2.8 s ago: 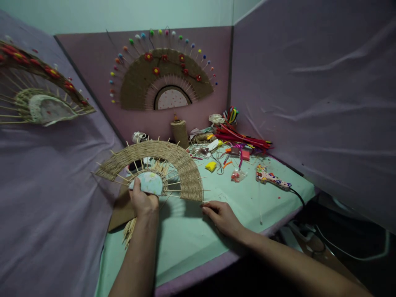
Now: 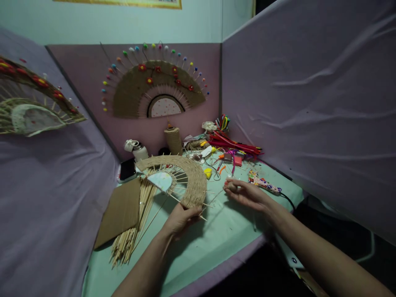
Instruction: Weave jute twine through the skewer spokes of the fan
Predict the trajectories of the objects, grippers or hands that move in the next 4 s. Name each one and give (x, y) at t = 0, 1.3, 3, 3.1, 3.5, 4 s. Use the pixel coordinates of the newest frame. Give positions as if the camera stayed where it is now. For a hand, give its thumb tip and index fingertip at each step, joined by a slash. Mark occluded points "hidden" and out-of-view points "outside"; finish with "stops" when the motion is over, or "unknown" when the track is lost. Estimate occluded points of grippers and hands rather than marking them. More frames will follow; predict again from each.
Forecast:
woven jute fan with skewer spokes: (178, 167) (145, 161) (155, 171) (160, 172) (168, 174) (169, 176)
small ball of jute twine: (196, 230) (235, 201) (155, 162) stops
left hand: (203, 208)/(198, 202) (196, 199)/(193, 196) (191, 196)/(188, 193) (191, 196)/(188, 193) (192, 196)/(190, 192) (193, 199)/(191, 197)
right hand: (231, 183)/(230, 182) (219, 167)/(214, 160) (201, 148)/(202, 145) (203, 168)/(203, 166) (195, 194)/(194, 197) (197, 191)/(200, 194)

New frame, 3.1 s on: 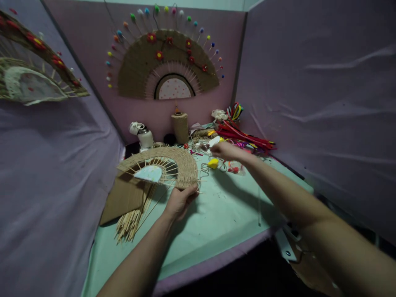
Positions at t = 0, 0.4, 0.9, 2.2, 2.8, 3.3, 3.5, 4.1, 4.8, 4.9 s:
woven jute fan with skewer spokes: (166, 157) (175, 160) (175, 162) (174, 164) (177, 163) (179, 163) (180, 165) (205, 172) (205, 173) (206, 176)
left hand: (198, 185)/(194, 182) (198, 185)/(196, 181) (199, 187)/(197, 185) (196, 186)/(196, 185) (198, 188)/(197, 187) (175, 181)/(184, 182) (166, 183)/(169, 179) (178, 192)/(183, 188) (178, 193)/(180, 190) (178, 194)/(180, 190)
right hand: (210, 158)/(210, 156) (201, 183)/(200, 186) (203, 180)/(205, 184) (205, 168)/(205, 171) (204, 157)/(204, 159) (198, 159)/(201, 159) (199, 160)/(202, 160) (234, 180)/(232, 180) (233, 177)/(230, 176) (233, 178)/(232, 176)

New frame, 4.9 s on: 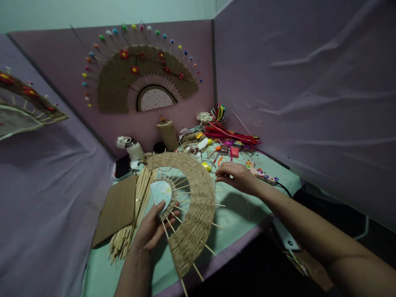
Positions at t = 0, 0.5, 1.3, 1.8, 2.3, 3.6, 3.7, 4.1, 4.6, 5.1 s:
woven jute fan with skewer spokes: (194, 181) (196, 189) (203, 200) (204, 200) (207, 203) (211, 210) (211, 209) (215, 214) (221, 222) (221, 222)
left hand: (167, 204)/(170, 200) (164, 205)/(168, 202) (170, 209)/(172, 207) (169, 211)/(171, 204) (171, 213)/(172, 209) (171, 216)/(171, 221) (171, 216)/(170, 221) (171, 221)/(173, 221) (175, 222)/(179, 221) (175, 224)/(181, 220)
right hand: (216, 180)/(216, 179) (213, 180)/(216, 182) (219, 168)/(220, 171) (219, 168)/(220, 170) (222, 163)/(222, 166) (220, 167)/(221, 169) (218, 167)/(220, 170) (222, 163)/(223, 166) (220, 158)/(221, 159) (215, 162)/(216, 164)

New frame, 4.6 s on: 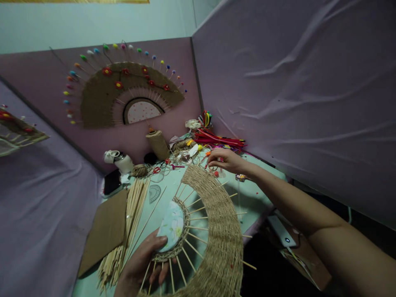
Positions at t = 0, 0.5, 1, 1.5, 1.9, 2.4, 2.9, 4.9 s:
left hand: (168, 236)/(173, 235) (168, 238)/(174, 233) (168, 238)/(175, 233) (168, 238)/(175, 233) (167, 239)/(175, 233) (164, 232)/(174, 235) (168, 234)/(176, 234) (172, 227)/(180, 223)
right hand: (208, 165)/(209, 166) (204, 169)/(206, 171) (200, 165)/(200, 167) (199, 161)/(200, 162) (198, 160)/(198, 161) (193, 155)/(193, 157) (194, 157)/(193, 156) (194, 163)/(196, 166)

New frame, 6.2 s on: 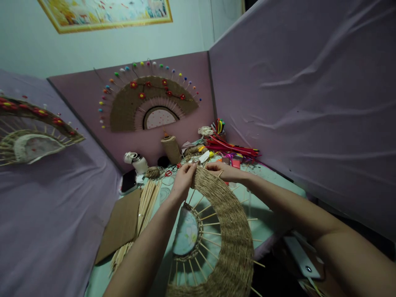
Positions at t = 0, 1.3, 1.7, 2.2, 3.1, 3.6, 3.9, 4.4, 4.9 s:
woven jute fan with skewer spokes: (226, 233) (223, 232) (222, 232) (221, 232) (211, 235) (206, 235) (203, 235) (197, 232) (194, 231)
left hand: (198, 163)/(199, 168) (194, 165)/(197, 167) (193, 166)/(196, 167) (192, 165)/(196, 167) (182, 173)/(185, 172) (173, 176)/(176, 174) (167, 177)/(170, 175) (159, 180)/(162, 177) (158, 182)/(160, 179)
right hand: (204, 174)/(205, 177) (213, 166)/(213, 168) (209, 163)/(209, 164) (215, 173)/(210, 178) (218, 188)/(213, 189) (216, 191)/(210, 193) (211, 196)/(206, 198) (209, 200)/(206, 201) (203, 205)/(202, 205)

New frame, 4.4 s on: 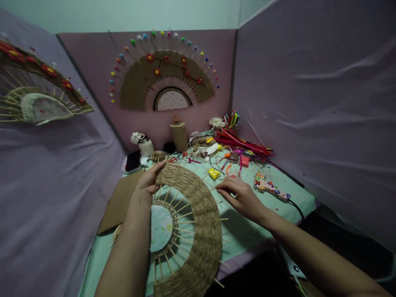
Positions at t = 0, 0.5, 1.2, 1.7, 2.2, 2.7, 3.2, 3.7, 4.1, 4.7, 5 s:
woven jute fan with skewer spokes: (200, 219) (198, 218) (196, 218) (198, 205) (205, 187) (195, 181) (193, 179) (189, 174) (187, 171) (182, 166) (177, 163)
left hand: (167, 163)/(170, 161) (165, 166)/(167, 163) (158, 164)/(162, 162) (153, 160)/(161, 158) (172, 185)/(176, 176) (165, 182)/(168, 174) (162, 180)/(165, 173) (158, 177)/(160, 171) (155, 177)/(157, 169) (153, 176)/(153, 168) (148, 175)/(149, 167)
right hand: (220, 190)/(216, 191) (210, 195)/(208, 194) (203, 191)/(204, 196) (200, 185)/(205, 189) (209, 165)/(212, 170) (213, 164)/(210, 167) (212, 168)/(210, 169) stops

